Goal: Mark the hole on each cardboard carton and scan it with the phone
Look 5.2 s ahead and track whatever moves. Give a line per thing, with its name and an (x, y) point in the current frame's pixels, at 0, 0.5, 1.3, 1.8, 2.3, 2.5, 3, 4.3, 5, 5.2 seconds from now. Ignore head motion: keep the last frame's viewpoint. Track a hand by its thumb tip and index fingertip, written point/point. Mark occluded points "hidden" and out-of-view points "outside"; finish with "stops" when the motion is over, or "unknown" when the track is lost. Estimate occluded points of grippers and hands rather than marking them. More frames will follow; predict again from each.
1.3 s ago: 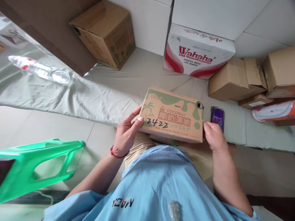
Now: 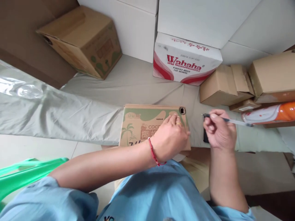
black and clear pen: (228, 120) (202, 113) (203, 113) (201, 112) (207, 115) (205, 115) (206, 116) (203, 116) stops
left hand: (189, 134)/(179, 126) (189, 140)/(182, 119) (191, 151)/(184, 122) stops
right hand: (210, 115)/(212, 115) (187, 107)/(187, 109) (187, 108)/(186, 111) (187, 109)/(186, 112) (193, 109)/(192, 111) (191, 109)/(191, 110) (192, 110)/(191, 113) (187, 112)/(186, 114) stops

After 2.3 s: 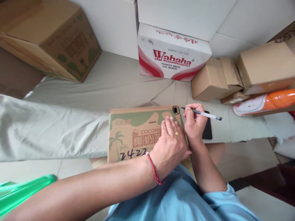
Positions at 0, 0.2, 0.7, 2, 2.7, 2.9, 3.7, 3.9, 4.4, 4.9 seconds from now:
black and clear pen: (202, 114) (199, 114) (201, 114) (199, 115) (200, 114) (198, 114) stops
right hand: (187, 108)/(186, 110) (185, 108)/(185, 110) (186, 110)/(185, 112) (181, 112)/(180, 114) (183, 112)/(182, 114) (181, 110)/(180, 114) (181, 108)/(180, 112) (180, 108)/(180, 112) (179, 107)/(178, 110) (182, 106)/(181, 109)

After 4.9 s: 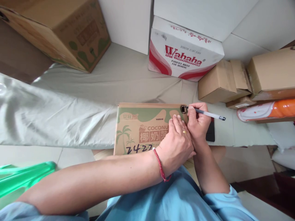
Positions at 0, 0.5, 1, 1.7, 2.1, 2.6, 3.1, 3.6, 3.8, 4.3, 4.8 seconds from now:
black and clear pen: (206, 113) (208, 113) (208, 114) (209, 114) (210, 116) (208, 116) (218, 119) (193, 122) stops
black smartphone: (211, 129) (211, 129) (211, 129) (211, 129) (211, 129) (211, 129) (211, 129) (211, 129) (211, 129) (212, 130) (214, 141)
left hand: (192, 151)/(184, 121) (192, 151)/(184, 121) (191, 151)/(184, 121) (191, 151)/(184, 121) (192, 151)/(184, 121) (192, 151)/(185, 121) (192, 152)/(184, 121) (181, 154)/(181, 137) (162, 157)/(163, 143) (159, 145)/(163, 132) (160, 145)/(161, 132)
right hand: (190, 106)/(189, 108) (194, 107)/(192, 109) (194, 108)/(192, 110) (194, 108)/(192, 111) (194, 110)/(192, 113) (191, 111)/(190, 115) (203, 110)/(201, 110) (196, 124)/(195, 117) (205, 127)/(215, 122) (200, 132)/(211, 132) (203, 138)/(207, 131)

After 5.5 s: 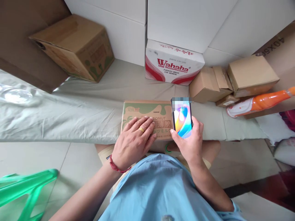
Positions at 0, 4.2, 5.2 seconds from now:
coconut-print cardboard carton marked 2422: (152, 122) (230, 65) (230, 65)
coconut-print cardboard carton with a corner hole: (77, 48) (159, 122) (155, 120)
black smartphone: (182, 118) (202, 128) (202, 128)
left hand: (155, 134)/(156, 123) (127, 112)/(133, 112) (120, 116)/(134, 115)
right hand: (172, 129)/(189, 116) (193, 118)/(191, 109) (191, 136)/(188, 116)

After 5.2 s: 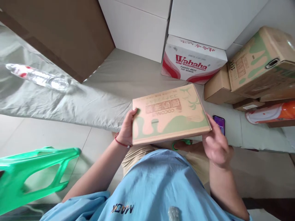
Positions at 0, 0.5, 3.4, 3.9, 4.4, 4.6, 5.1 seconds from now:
coconut-print cardboard carton with a corner hole: (170, 115) (161, 127) (157, 110) (190, 114) stops
black and clear pen: hidden (202, 124) (202, 124) (228, 111) (261, 96) (277, 88) (198, 62)
left hand: (137, 108)/(149, 108) (126, 114)/(140, 110) unknown
right hand: (206, 135)/(205, 114) (186, 164)/(187, 148) (179, 137)/(172, 136) unknown

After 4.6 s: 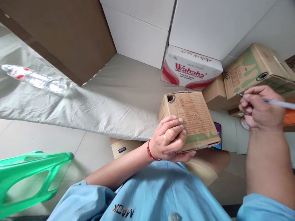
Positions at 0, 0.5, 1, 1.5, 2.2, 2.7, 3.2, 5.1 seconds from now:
black and clear pen: (266, 101) (199, 79) (195, 82) (200, 78) (199, 77) hidden hidden hidden
left hand: (195, 154)/(189, 139) (195, 153)/(189, 138) (195, 153)/(188, 140) (196, 152)/(189, 139) (195, 153)/(190, 140) (195, 153)/(190, 137) (195, 153)/(190, 138) (189, 155)/(187, 137)
right hand: (241, 95)/(249, 95) (177, 91)/(180, 96) (174, 94)/(178, 100) (177, 88)/(179, 94) (174, 86)/(177, 92) (202, 117)/(204, 119) (210, 139)/(222, 135) unknown

